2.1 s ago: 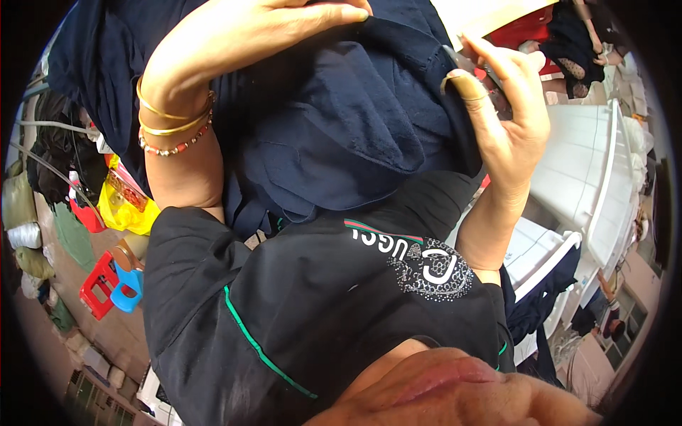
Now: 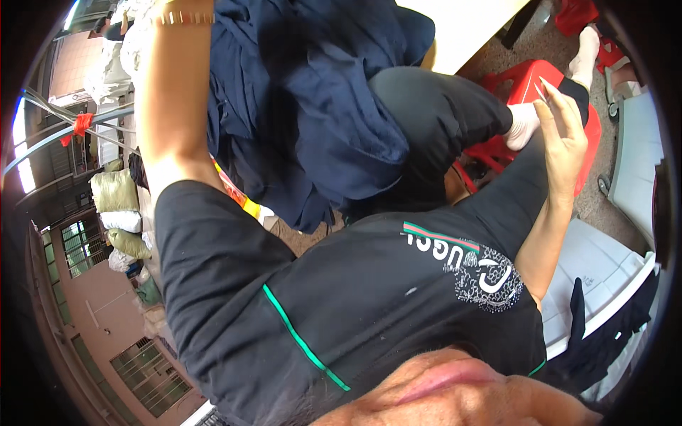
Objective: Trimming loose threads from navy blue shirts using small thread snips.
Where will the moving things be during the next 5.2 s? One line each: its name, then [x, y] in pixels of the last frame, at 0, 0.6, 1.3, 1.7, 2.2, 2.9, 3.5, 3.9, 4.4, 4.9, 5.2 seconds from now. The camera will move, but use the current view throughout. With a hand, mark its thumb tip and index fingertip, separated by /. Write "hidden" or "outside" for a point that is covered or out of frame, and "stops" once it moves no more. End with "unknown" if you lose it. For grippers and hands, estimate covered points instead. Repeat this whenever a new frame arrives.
small metal thread snips: [546, 98] [397, 170] [626, 139] [632, 184] [515, 179] [545, 208] [505, 130] [482, 109] [476, 108] [410, 106] [422, 100]
navy blue button-up shirt: hidden [317, 140] [386, 64] [413, 138] [434, 157] [461, 186] [422, 155] [419, 153] [404, 146] [371, 160] [380, 161]
right hand: [529, 94]/[534, 73] [402, 162]/[394, 152] [637, 177]/[629, 143] [581, 146]/[577, 143] [473, 188]/[488, 175] [504, 237]/[513, 221] [475, 134]/[509, 79] [472, 119]/[479, 75] [455, 119]/[480, 68] [409, 130]/[399, 78] [421, 114]/[413, 74]

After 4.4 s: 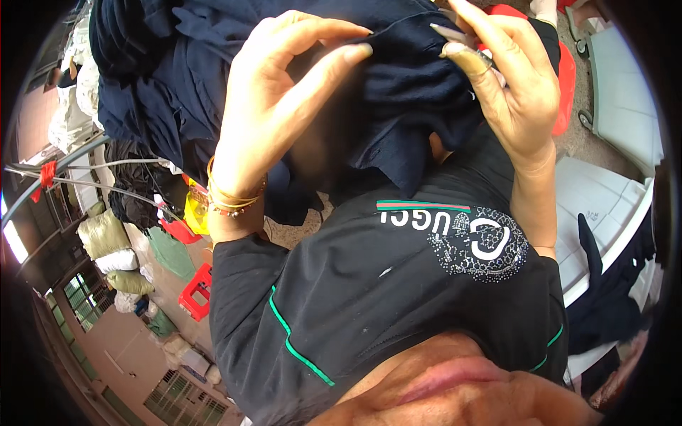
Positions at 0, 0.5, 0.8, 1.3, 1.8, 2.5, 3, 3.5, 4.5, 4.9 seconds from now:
small metal thread snips: [460, 39] [389, 46] [401, 40] [393, 36] [371, 44] [315, 49] [505, 20] [511, 34] outside outside
navy blue button-up shirt: [389, 91] [356, 107] [365, 112] [347, 106] [334, 108] [312, 120] [276, 76] [270, 64] [249, 42] [227, 44]
left hand: [350, 59]/[360, 33] [326, 57]/[345, 59] [355, 39]/[366, 35] [325, 73]/[305, 39] [296, 56]/[297, 45] [272, 60]/[282, 48] outside unknown
right hand: [440, 54]/outside [392, 74]/[372, 17] [401, 56]/[387, 14] [391, 59]/[371, 3] [375, 64]/[337, 20] [332, 61]/[292, 33] [487, 31]/outside [499, 42]/[501, 16] outside [341, 11]/[367, 13]

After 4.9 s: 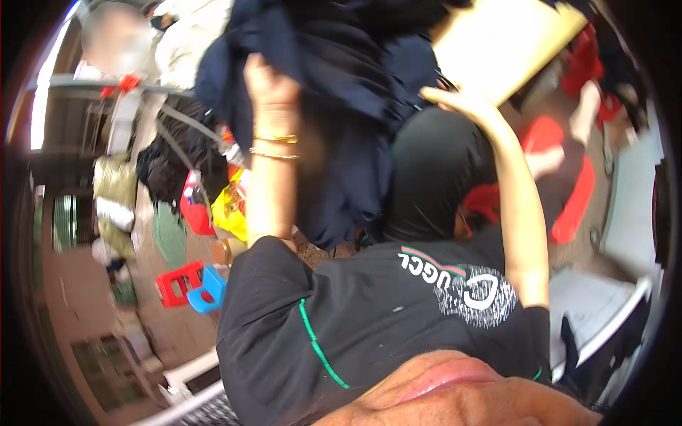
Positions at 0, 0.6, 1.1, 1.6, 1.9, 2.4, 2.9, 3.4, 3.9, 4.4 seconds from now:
small metal thread snips: [450, 87] [516, 49] [577, 104] [585, 128] [589, 145] [595, 179] [541, 169] [469, 162] hidden hidden
navy blue button-up shirt: [341, 80] [351, 52] [433, 118] [424, 146] [423, 136] [449, 129] [461, 136] [428, 141] [434, 137] [519, 147]
left hand: [257, 43]/[268, 24] [255, 15]/outside [408, 176]/[433, 159] [392, 87]/[409, 67] [389, 45]/[401, 17] outside [389, 69]/[399, 55] [374, 96]/[383, 82] [367, 8]/outside [460, 3]/outside
right hand: [429, 95]/[445, 104] [493, 36]/[487, 33] [565, 93]/[560, 97] [513, 132]/[505, 106] [469, 166]/[476, 122] [583, 178]/[571, 145] [583, 126]/[576, 116] [451, 176]/[453, 130] [525, 143]/[510, 135] [602, 152]/[590, 133]

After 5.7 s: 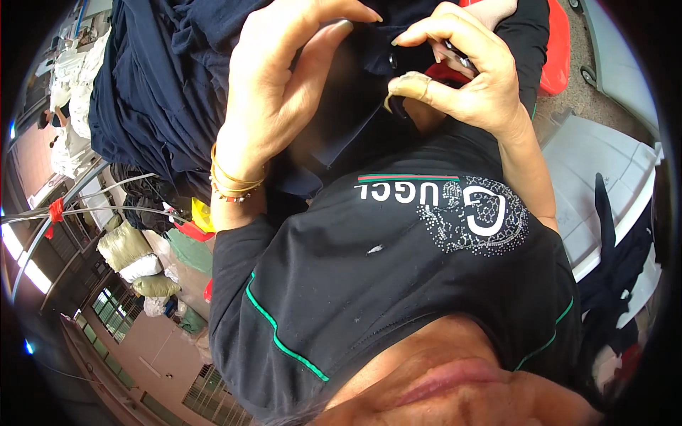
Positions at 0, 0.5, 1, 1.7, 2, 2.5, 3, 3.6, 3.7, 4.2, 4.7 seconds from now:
small metal thread snips: [456, 53] [416, 50] [399, 44] [390, 46] [387, 47] [437, 51] [571, 5] outside outside [529, 6] hidden
navy blue button-up shirt: [352, 85] [329, 98] [339, 104] [345, 103] [343, 104] [357, 91] [360, 42] [349, 67] [349, 68] [363, 61] [378, 48]
left hand: [339, 33]/[363, 15] [303, 57]/[308, 25] [323, 61]/[321, 31] [332, 41]/[310, 45] [313, 44]/[299, 48] [335, 42]/[358, 13] outside unknown
right hand: [393, 88]/[406, 42] [360, 76]/[366, 37] [390, 56]/[368, 18] [399, 60]/[369, 27] [397, 62]/[371, 30] [395, 88]/[402, 24] unknown

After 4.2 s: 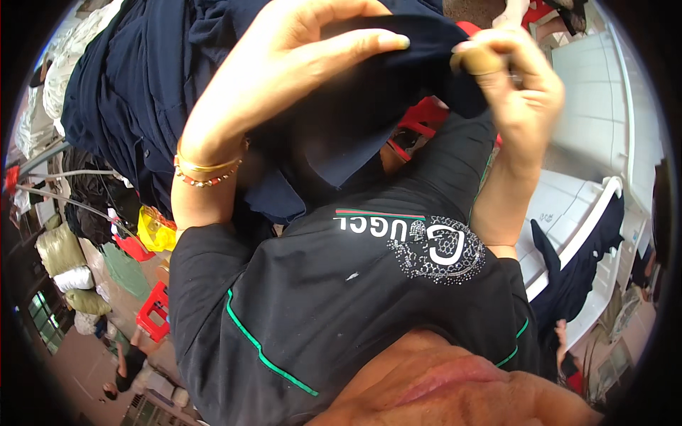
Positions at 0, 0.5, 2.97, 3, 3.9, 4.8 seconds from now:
small metal thread snips: [514, 75] [548, 12] [422, 76] [422, 76] hidden outside
navy blue button-up shirt: [362, 101] [379, 92] [321, 81] [317, 85] [346, 55] [335, 48]
left hand: [395, 38]/[396, 36] [399, 58]/outside outside [285, 3]/outside outside outside
right hand: [467, 52]/[469, 47] [512, 5]/outside [397, 77]/[406, 63] [394, 77]/[402, 67] [463, 71]/[470, 68] outside

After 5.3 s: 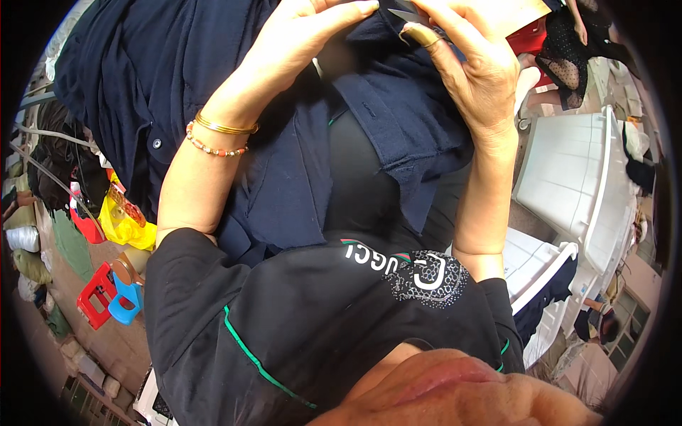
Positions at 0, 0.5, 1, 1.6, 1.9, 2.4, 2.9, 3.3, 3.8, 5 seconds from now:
small metal thread snips: [416, 18] [414, 22] [429, 23] [444, 24] [424, 19] [412, 17] [443, 27] [513, 92] [464, 97] [448, 125]
navy blue button-up shirt: [400, 96] [402, 102] [406, 100] [403, 97] [403, 99] [401, 104] [398, 102] [358, 23] [404, 56] [416, 91]
left hand: [367, 4]/[381, 4] [377, 19]/[389, 22] [374, 28]/[380, 24] [349, 9]/[363, 3] [353, 10]/[367, 5] [366, 16]/[382, 8] [355, 56]/[355, 43] unknown
right hand: [410, 27]/outside [415, 32]/[417, 4] [452, 8]/[449, 12] [423, 29]/outside [409, 29]/outside [409, 30]/[402, 3] [431, 39]/[432, 17] [506, 96]/[509, 80] [453, 96]/[446, 93] [424, 127]/[426, 108]

